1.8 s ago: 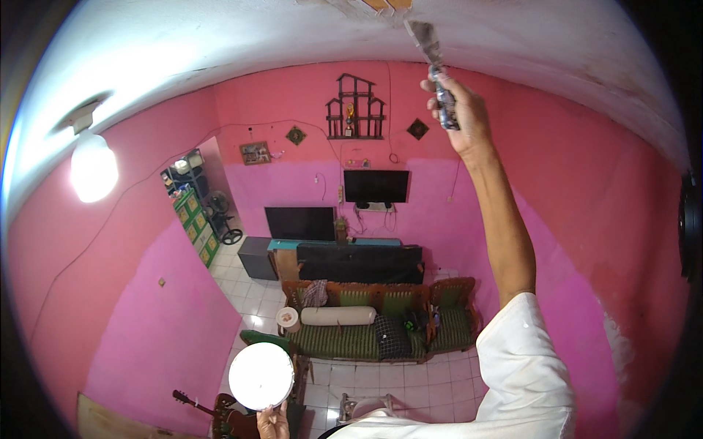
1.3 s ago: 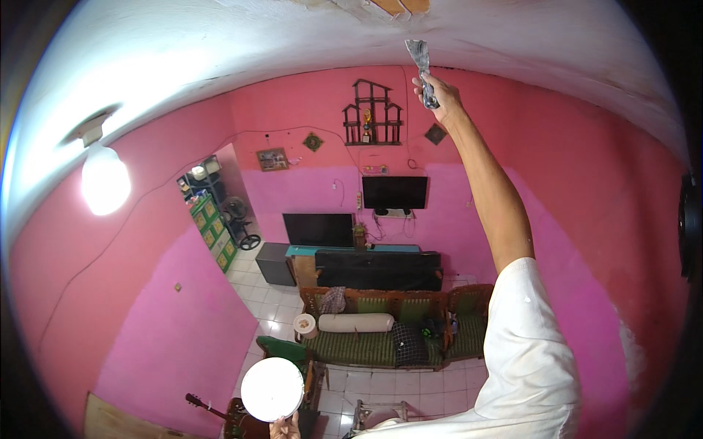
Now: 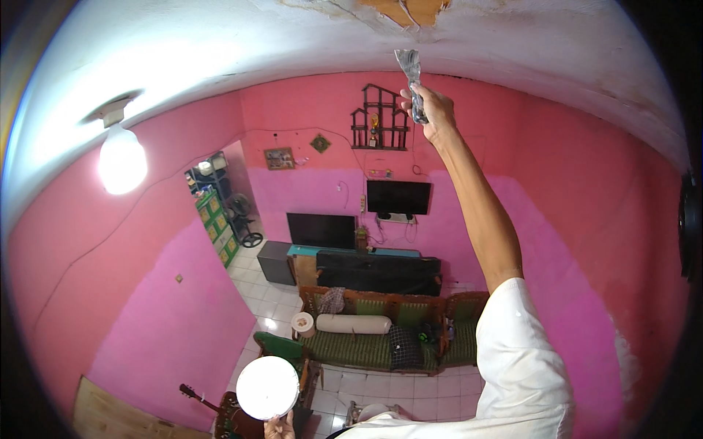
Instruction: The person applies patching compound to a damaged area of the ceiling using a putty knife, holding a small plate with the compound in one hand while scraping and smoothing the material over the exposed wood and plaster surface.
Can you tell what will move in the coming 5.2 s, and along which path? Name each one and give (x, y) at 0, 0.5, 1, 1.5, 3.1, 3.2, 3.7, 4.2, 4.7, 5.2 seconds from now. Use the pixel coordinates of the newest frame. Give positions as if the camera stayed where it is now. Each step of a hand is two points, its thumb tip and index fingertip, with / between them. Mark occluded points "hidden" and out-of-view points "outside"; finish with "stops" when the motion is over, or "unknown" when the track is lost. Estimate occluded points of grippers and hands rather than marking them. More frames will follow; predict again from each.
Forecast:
metal putty knife: (414, 85) (420, 64) (423, 93) (429, 66) (384, 94) (382, 91) (368, 67) (355, 84) (353, 210) (346, 326)
round white plate of patching compound: (267, 387) (272, 383) (273, 384) (275, 385) (274, 385) (274, 384) (268, 377) (272, 367) (274, 354) (268, 352)
left hand: (275, 417)/(271, 403) (281, 413)/(276, 399) (281, 414)/(277, 401) (284, 414)/(280, 402) (281, 414)/(277, 402) (283, 415)/(277, 402) (277, 410)/(275, 401) (276, 399)/(279, 389) (284, 386)/(275, 371) (280, 380)/(274, 368)
right hand: (414, 85)/(410, 88) (420, 62)/(414, 63) (424, 93)/(419, 95) (430, 65)/(425, 67) (380, 102)/(378, 96) (376, 99)/(375, 93) (357, 72)/(363, 67) (351, 90)/(345, 87) (371, 209)/(362, 216) (357, 326)/(355, 328)

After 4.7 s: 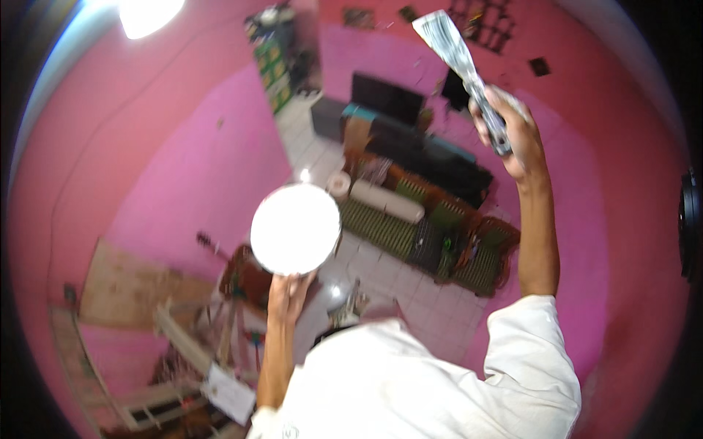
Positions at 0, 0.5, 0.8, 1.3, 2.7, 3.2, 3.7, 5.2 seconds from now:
metal putty knife: (470, 81) (398, 225) (380, 222) (349, 251) (361, 243) (358, 236) (362, 249) (362, 243)
right hand: (496, 92)/(479, 95) (412, 232)/(406, 231) (391, 227)/(389, 222) (359, 255)/(360, 253) (373, 257)/(373, 245) (378, 254)/(377, 237) (368, 263)/(368, 254) (368, 265)/(366, 264)

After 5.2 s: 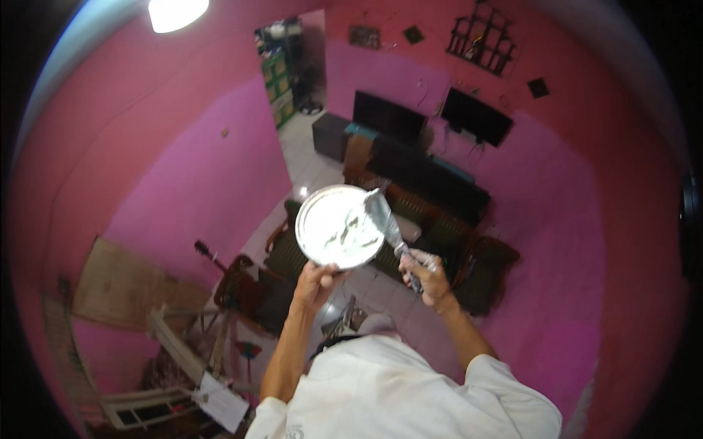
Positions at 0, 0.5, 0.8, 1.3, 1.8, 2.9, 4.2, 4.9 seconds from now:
metal putty knife: (397, 240) (517, 87) (597, 9) hidden outside hidden hidden outside
round white plate of patching compound: (341, 227) (337, 225) (335, 229) (332, 233) (329, 234) stops
left hand: (334, 266)/(332, 246) (330, 266)/(326, 242) (327, 268)/(321, 249) (330, 273)/(326, 250) (325, 273)/(320, 253) (320, 277)/(319, 260) (323, 284)/(318, 262) (328, 278)/(320, 258)
right hand: (403, 260)/(399, 260) (526, 108)/(513, 107) (596, 14)/(589, 6) unknown

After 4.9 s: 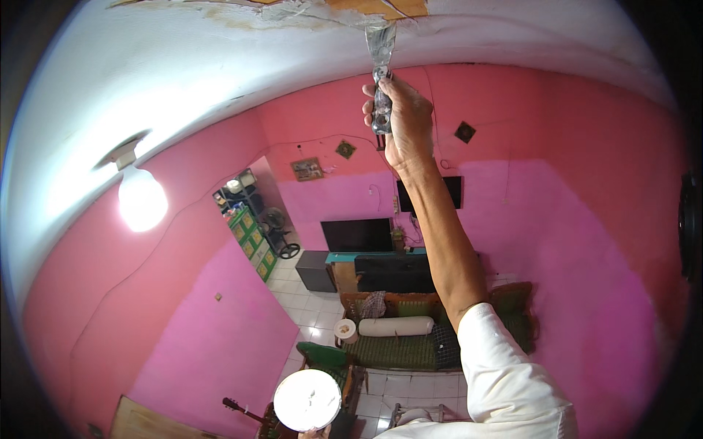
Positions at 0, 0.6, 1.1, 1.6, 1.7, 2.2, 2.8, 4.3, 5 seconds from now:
metal putty knife: (381, 75) (343, 113) (344, 72) (362, 120) (364, 108) (352, 62) (369, 115) (404, 90) (377, 98)
round white plate of patching compound: (308, 401) (300, 414) (298, 410) (297, 409) (296, 408) (297, 398) (303, 399) (307, 411) (302, 420)
left hand: (314, 430)/(307, 415) outside/(299, 429) outside/(301, 425) outside/(301, 426) outside/(302, 426) (300, 431)/(301, 418) (311, 434)/(303, 414) outside/(306, 427) outside/(302, 435)
right hand: (385, 80)/(374, 80) (341, 134)/(329, 122) (347, 81)/(334, 81) (360, 135)/(346, 121) (362, 120)/(356, 107) (335, 71)/(357, 62) (373, 128)/(366, 120) (414, 97)/(402, 94) (393, 107)/(372, 100)

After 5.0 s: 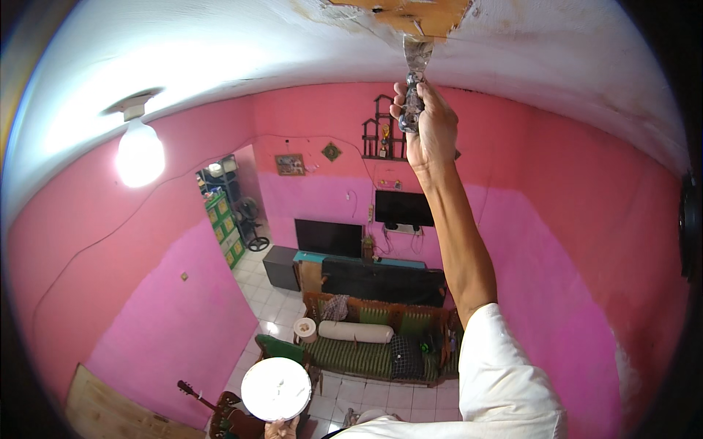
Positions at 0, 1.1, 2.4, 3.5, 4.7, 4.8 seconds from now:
metal putty knife: (414, 81) (336, 360) (314, 381) (310, 369) hidden hidden
round white plate of patching compound: (276, 389) (258, 363) (260, 365) (265, 356) (235, 10) (238, 14)
left hand: (277, 420)/(274, 406) (274, 397)/(266, 380) (276, 395)/(269, 381) (261, 386)/(263, 364) (166, 11)/(229, 18) (170, 13)/(232, 20)
right hand: (424, 89)/(410, 82) (354, 370)/(350, 362) (329, 387)/(326, 380) (326, 393)/(322, 384) unknown

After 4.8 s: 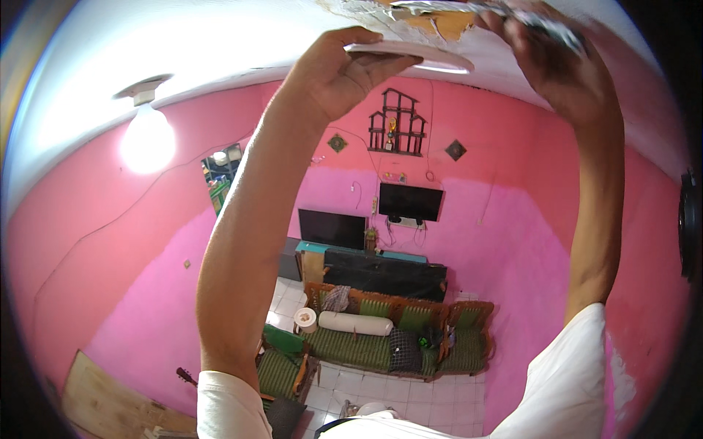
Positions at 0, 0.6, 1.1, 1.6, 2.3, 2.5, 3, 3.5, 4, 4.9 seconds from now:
metal putty knife: (492, 11) (457, 23) (464, 48) (494, 5) (426, 52) (450, 53) (417, 57) (457, 70) (432, 76) (396, 68)
round white plate of patching compound: (410, 56) (413, 72) (406, 91) (399, 91) (386, 108) (392, 109) (392, 115) (384, 115) (385, 139) (375, 152)
left hand: (374, 37)/(390, 50) (376, 49)/(392, 61) (365, 68)/(382, 78) (357, 69)/(375, 78) (344, 89)/(363, 102) (348, 92)/(370, 105) (351, 97)/(369, 109) (340, 98)/(362, 110) (342, 127)/(360, 133) (331, 141)/(355, 146)
right hand: (533, 11)/(501, 9) (482, 14)/(463, 25) (500, 41)/(470, 52) (548, 15)/(498, 4) (441, 41)/(425, 52) (469, 51)/(446, 60) (429, 49)/(415, 59) (476, 73)/(448, 75) (440, 72)/(429, 78) (398, 63)/(386, 71)

